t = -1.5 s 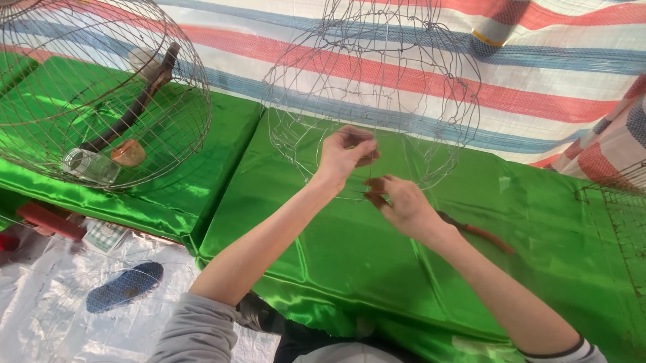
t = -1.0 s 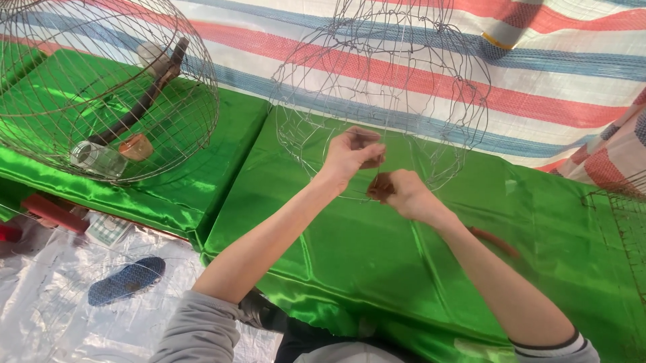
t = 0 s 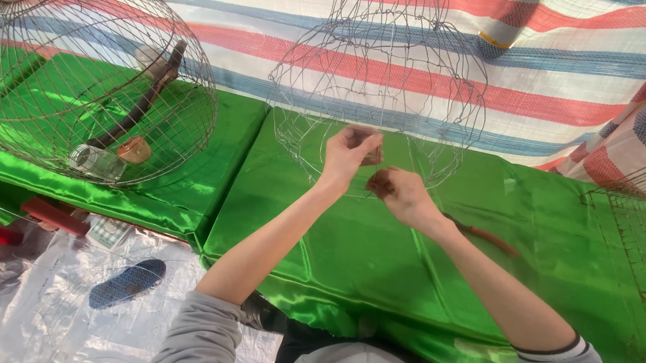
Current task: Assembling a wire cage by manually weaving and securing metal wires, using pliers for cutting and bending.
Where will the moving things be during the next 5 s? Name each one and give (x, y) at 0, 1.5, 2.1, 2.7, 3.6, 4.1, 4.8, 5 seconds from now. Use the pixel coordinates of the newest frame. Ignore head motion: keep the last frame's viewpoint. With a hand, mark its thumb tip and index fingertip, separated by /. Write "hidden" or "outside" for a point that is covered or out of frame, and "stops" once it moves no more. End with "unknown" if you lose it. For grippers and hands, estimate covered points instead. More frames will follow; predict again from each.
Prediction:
long silver wire strand: (382, 126) (375, 113) (380, 109) (376, 104) (379, 35) (373, 49) (365, 50) (362, 48)
left hand: (383, 137)/(376, 134) (369, 193)/(367, 186) (372, 191)/(367, 192) (370, 194)/(368, 198) (369, 207)/(367, 208) stops
right hand: (373, 185)/(368, 187) (375, 173)/(369, 174) (372, 174)/(368, 174) (427, 104)/(418, 77) outside outside outside outside

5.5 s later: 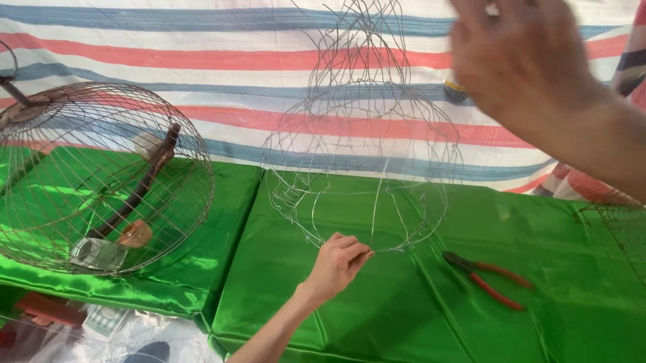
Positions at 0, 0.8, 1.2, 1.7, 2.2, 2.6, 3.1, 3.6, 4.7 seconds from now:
long silver wire strand: (387, 156) (343, 177) (348, 174) (352, 179) (337, 177) (335, 175) (336, 177) (334, 181) (353, 188)
left hand: (372, 255)/(371, 253) (370, 248)/(370, 254) (371, 250)/(370, 255) (372, 252)/(370, 257) (370, 248)/(370, 253) (371, 247)/(370, 252) (374, 248)/(372, 252) (377, 246)/(378, 249) (383, 248)/(383, 252)
right hand: (495, 31)/(494, 60) (405, 235)/(386, 231) (402, 229)/(386, 230) (388, 226)/(377, 231) (390, 243)/(376, 239) (385, 250)/(376, 232) (378, 253)/(371, 218) (392, 252)/(393, 229) (390, 260)/(383, 250)

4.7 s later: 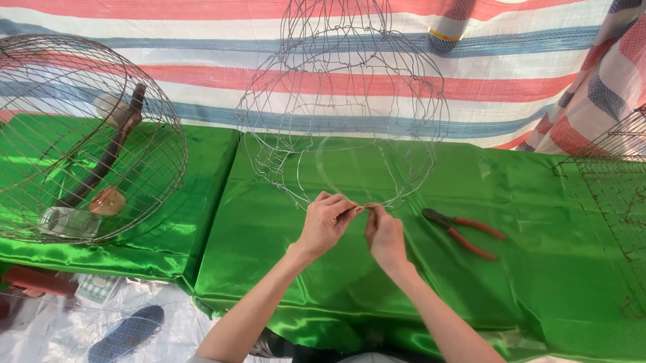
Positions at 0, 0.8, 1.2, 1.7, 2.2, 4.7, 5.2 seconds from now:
long silver wire strand: (328, 149) (372, 145) (382, 173) (367, 166) (371, 164) (312, 123) (334, 123)
left hand: (359, 209)/(359, 213) (355, 208)/(353, 212) (359, 210)/(358, 210) (357, 210)/(357, 213) (356, 203)/(355, 209) (343, 215)/(349, 213) (350, 207)/(357, 204)
right hand: (368, 221)/(361, 212) (411, 259)/(405, 233) (372, 286)/(364, 270) (384, 276)/(371, 253) (387, 278)/(377, 261) outside (355, 236)/(353, 213)

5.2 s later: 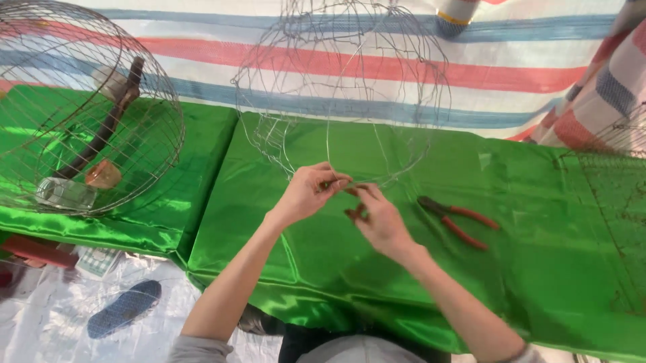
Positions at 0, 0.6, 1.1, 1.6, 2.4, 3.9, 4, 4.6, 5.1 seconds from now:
unfinished silver wire cage: (341, 81) (342, 83) (342, 84) (345, 88) (342, 92) (345, 96) (346, 95) (342, 92) (340, 97)
long silver wire strand: (330, 101) (333, 103) (327, 104) (348, 103) (379, 106) (436, 127) (435, 126) (394, 80) (377, 90)
left hand: (342, 187)/(350, 184) (345, 184)/(352, 183) (345, 180)/(351, 181) (349, 184)/(359, 189) (353, 196)/(356, 205) (362, 212)/(355, 211) (362, 211)/(355, 213) (361, 212)/(358, 214) (356, 213)/(357, 209)
right hand: (347, 217)/(346, 195) (335, 203)/(335, 188) (341, 201)/(340, 194) (345, 207)/(350, 211) (375, 192)/(374, 178) (388, 160)/(371, 201) (390, 159)/(378, 201) (350, 137)/(347, 183) (343, 134)/(332, 122)

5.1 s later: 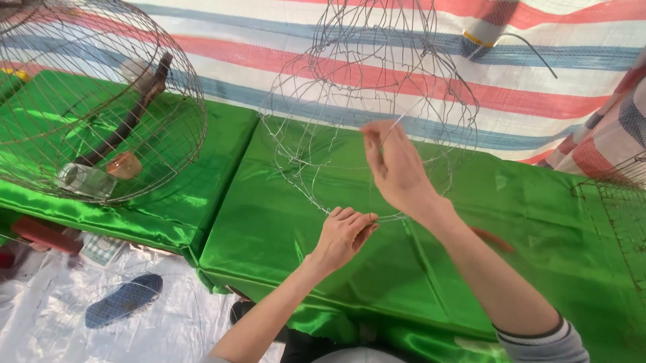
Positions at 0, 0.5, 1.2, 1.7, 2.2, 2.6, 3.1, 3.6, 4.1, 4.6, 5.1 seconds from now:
unfinished silver wire cage: (369, 106) (368, 104) (369, 111) (376, 93) stops
long silver wire strand: (414, 104) (383, 106) (384, 112) (371, 99) (369, 91) (367, 88) (363, 89) stops
left hand: (375, 224)/(376, 220) (373, 226)/(371, 226) (374, 232)/(372, 232) (344, 218)/(348, 210) (360, 204)/(367, 193) (358, 200)/(367, 195) (352, 196)/(362, 195) (353, 197)/(362, 201) (353, 193)/(358, 208) (363, 186)/(361, 205) (368, 191)/(361, 211)
right hand: (374, 144)/(364, 132) (357, 129)/(349, 126) (344, 186)/(347, 187) (358, 107)/(358, 131) (361, 95)/(359, 122) (361, 90)/(355, 117) (362, 90)/(354, 115) (362, 93)/(355, 119) stops

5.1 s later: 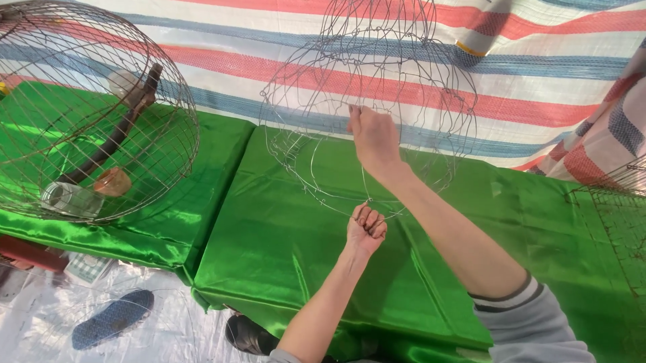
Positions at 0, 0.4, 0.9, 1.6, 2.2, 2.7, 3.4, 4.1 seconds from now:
unfinished silver wire cage: (368, 106) (372, 104) (372, 108) (372, 106) (373, 110) (374, 109) (373, 117) (373, 122)
long silver wire strand: (358, 108) (361, 108) (363, 112) (363, 113) (364, 115) (363, 115) (373, 125) (389, 125)
left hand: (366, 203)/(359, 223) (361, 212)/(367, 207) (350, 212)/(358, 213) (354, 211)/(367, 223) (346, 221)/(349, 223) (365, 150)/(356, 140) (365, 161)/(359, 172) (352, 184)/(353, 188)
right hand: (354, 109)/(350, 134) (357, 110)/(353, 136) (356, 115)/(354, 140) (358, 117)/(356, 143) (357, 119)/(357, 144) (353, 117)/(350, 139) (353, 149)/(357, 160) (370, 195)/(360, 184)

